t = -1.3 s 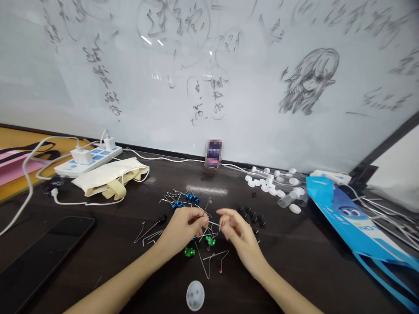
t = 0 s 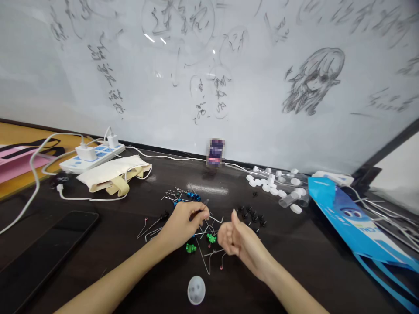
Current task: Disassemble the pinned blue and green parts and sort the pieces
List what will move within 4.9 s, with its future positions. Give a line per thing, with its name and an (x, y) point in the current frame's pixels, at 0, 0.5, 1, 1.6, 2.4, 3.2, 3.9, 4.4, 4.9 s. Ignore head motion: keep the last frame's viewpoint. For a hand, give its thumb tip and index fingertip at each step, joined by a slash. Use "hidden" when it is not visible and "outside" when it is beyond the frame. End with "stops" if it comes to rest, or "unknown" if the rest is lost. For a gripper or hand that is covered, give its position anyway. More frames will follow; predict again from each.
small silver hex key: (217, 220) (216, 225) (218, 225) (220, 225) (228, 210) (227, 211) (228, 210) (225, 212) (219, 221)
blue clamp with bent wire pin: (203, 214) (204, 221) (207, 222) (208, 222) (195, 274) (191, 237) stops
blue clamp with green-tipped wire pin: (197, 198) (197, 198) (197, 198) (197, 198) (197, 198) (197, 198) (202, 199) (205, 200) (214, 217)
left hand: (210, 213)/(209, 223) (212, 220)/(209, 232) (214, 219)/(211, 230) (216, 221)/(214, 231) (205, 283)/(209, 289) (206, 213)/(205, 216) (208, 198)/(203, 199) (207, 202)/(208, 200) (219, 222)/(216, 216)
right hand: (229, 216)/(219, 237) (223, 225)/(211, 235) (221, 226)/(216, 236) (230, 223)/(217, 238) (228, 213)/(226, 223) (228, 214)/(224, 223) (230, 211)/(224, 222) (228, 215)/(222, 218) (222, 222)/(218, 229)

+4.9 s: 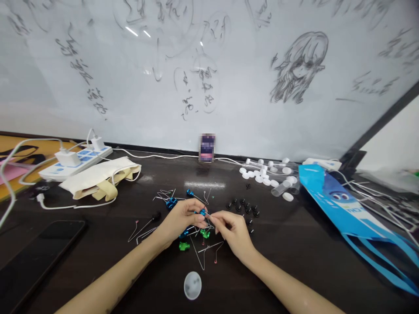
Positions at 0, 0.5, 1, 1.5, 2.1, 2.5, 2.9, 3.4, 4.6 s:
blue clamp with green-tipped wire pin: (203, 213) (204, 216) (196, 224) (195, 222) (196, 210) (204, 216) stops
left hand: (209, 218)/(207, 212) (208, 220)/(207, 217) (210, 219)/(205, 232) (206, 213)/(203, 228) (203, 209)/(204, 218) (205, 221)/(210, 221) (207, 214)/(208, 224) (206, 215)/(209, 222) (203, 216)/(207, 221)
right hand: (213, 217)/(210, 224) (210, 219)/(209, 227) (217, 220)/(211, 225) (218, 220)/(208, 222) (225, 209)/(212, 218) (223, 204)/(223, 226) (216, 217)/(214, 226) (215, 212)/(215, 226) (214, 215)/(212, 227)

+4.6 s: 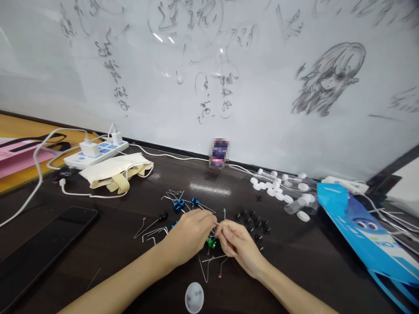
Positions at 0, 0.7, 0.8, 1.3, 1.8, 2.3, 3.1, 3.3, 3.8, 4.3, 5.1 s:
small silver hex key: (217, 224) (221, 229) (219, 234) (219, 224) (226, 213) (225, 213) (224, 212) (226, 212) (224, 214) (221, 225) (217, 229)
blue clamp with green-tipped wire pin: (213, 224) (209, 224) (206, 232) (208, 219) (200, 244) (194, 266) (191, 220) (191, 220) (191, 220) hidden hidden
blue clamp with pink-tipped wire pin: (196, 201) (196, 201) (196, 201) (196, 201) (196, 201) (196, 201) (196, 201) (197, 203) (199, 204) (214, 222) (212, 225)
left hand: (213, 224)/(216, 230) (215, 223)/(214, 233) (214, 225)/(211, 236) (214, 216)/(213, 227) (219, 246)/(215, 258) (214, 270)/(212, 284) (195, 201)/(195, 206) (195, 200)/(201, 202) (202, 206)/(203, 206) (220, 227)/(219, 222) (216, 230)/(210, 226)
right hand: (223, 226)/(220, 237) (227, 229)/(225, 237) (227, 237)/(222, 239) (224, 225)/(222, 234) (231, 217)/(226, 223) (231, 217)/(225, 223) (231, 215)/(225, 223) (232, 215)/(225, 223) (231, 218)/(225, 225) (224, 231)/(222, 240) (221, 230)/(220, 241)

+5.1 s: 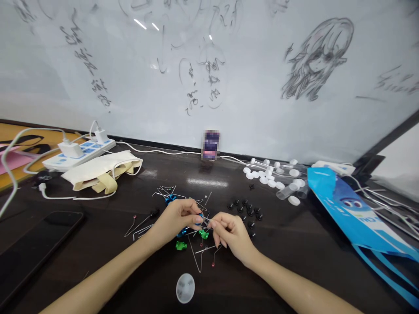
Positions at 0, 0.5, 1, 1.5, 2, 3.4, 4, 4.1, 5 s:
small silver hex key: (208, 220) (208, 231) (212, 219) (208, 213) (208, 218) (209, 214) (208, 217) (207, 216) (209, 212)
blue clamp with pink-tipped wire pin: (202, 217) (196, 235) (202, 220) (196, 211) (196, 227) (190, 217) (192, 218) (192, 217) (180, 255)
left hand: (206, 221)/(200, 218) (207, 224)/(205, 237) (204, 221)/(212, 223) (204, 211)/(204, 220) (209, 216)/(205, 229) (201, 211)/(204, 218) (201, 212)/(204, 220) (202, 212)/(204, 220) (197, 252)/(200, 264)
right hand: (211, 221)/(211, 232) (214, 235)/(207, 232) (216, 212)/(224, 230) (223, 211)/(211, 214) (214, 221)/(207, 216) (219, 204)/(209, 230) (217, 208)/(208, 232) (213, 215)/(210, 231) (219, 216)/(213, 218)

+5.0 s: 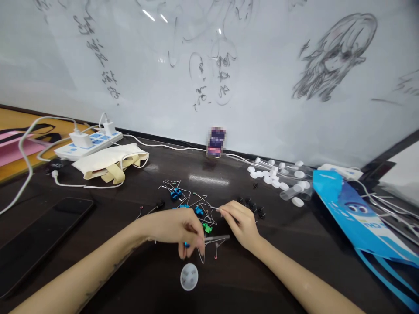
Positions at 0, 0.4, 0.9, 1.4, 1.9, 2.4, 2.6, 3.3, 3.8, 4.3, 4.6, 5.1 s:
blue clamp with pink-tipped wire pin: (187, 245) (183, 198) (186, 198) (189, 198) (192, 199) (192, 199) (192, 199) hidden hidden hidden hidden hidden
blue clamp with bent silver wire: (175, 194) (175, 194) (175, 194) (177, 193) (179, 193) (179, 191) (181, 194) (204, 198) (220, 218) (215, 211) (213, 209) (210, 209)
left hand: (204, 243)/(206, 255) (196, 198)/(197, 202) (187, 188)/(188, 189) (196, 199)/(200, 195) (176, 191)/(181, 188) (182, 192)/(182, 190) (185, 196)/(185, 198) (203, 198)/(200, 200) (216, 229)/(218, 228) (219, 216)/(219, 212) (215, 209)/(217, 208) (216, 214)/(212, 211)
right hand: (224, 212)/(218, 213) (227, 206)/(221, 210) (227, 207)/(220, 211) (224, 209)/(219, 213) (225, 210)/(219, 213) (225, 209)/(219, 213) (224, 210)/(219, 213) (225, 209)/(218, 214) (223, 210)/(220, 214) (225, 211)/(221, 207) (223, 215)/(220, 222) (221, 214)/(220, 223)

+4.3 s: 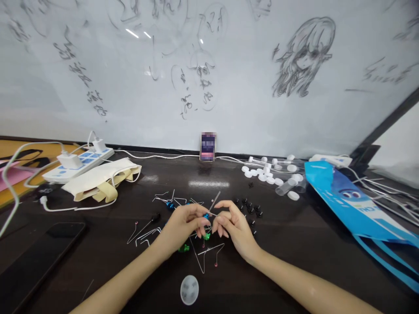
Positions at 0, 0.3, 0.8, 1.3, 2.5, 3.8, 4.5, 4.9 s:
small silver hex key: (213, 215) (212, 217) (209, 218) (211, 223) (211, 217) (210, 219) (209, 226) (210, 216)
blue clamp with bent silver wire: (206, 217) (204, 215) (201, 216) (206, 225) (200, 215) (199, 218) (198, 229) (199, 217)
left hand: (212, 221)/(212, 218) (207, 215)/(210, 213) (209, 220)/(206, 217) (209, 220)/(209, 222) (207, 214)/(204, 222) (209, 218)/(206, 225) (210, 220)/(206, 230) (205, 217)/(206, 220)
right hand: (218, 215)/(215, 212) (217, 220)/(215, 227) (215, 219)/(215, 228) (213, 221)/(212, 231) (219, 211)/(212, 227) (217, 214)/(211, 230) (218, 230)/(208, 225) (215, 210)/(217, 231)

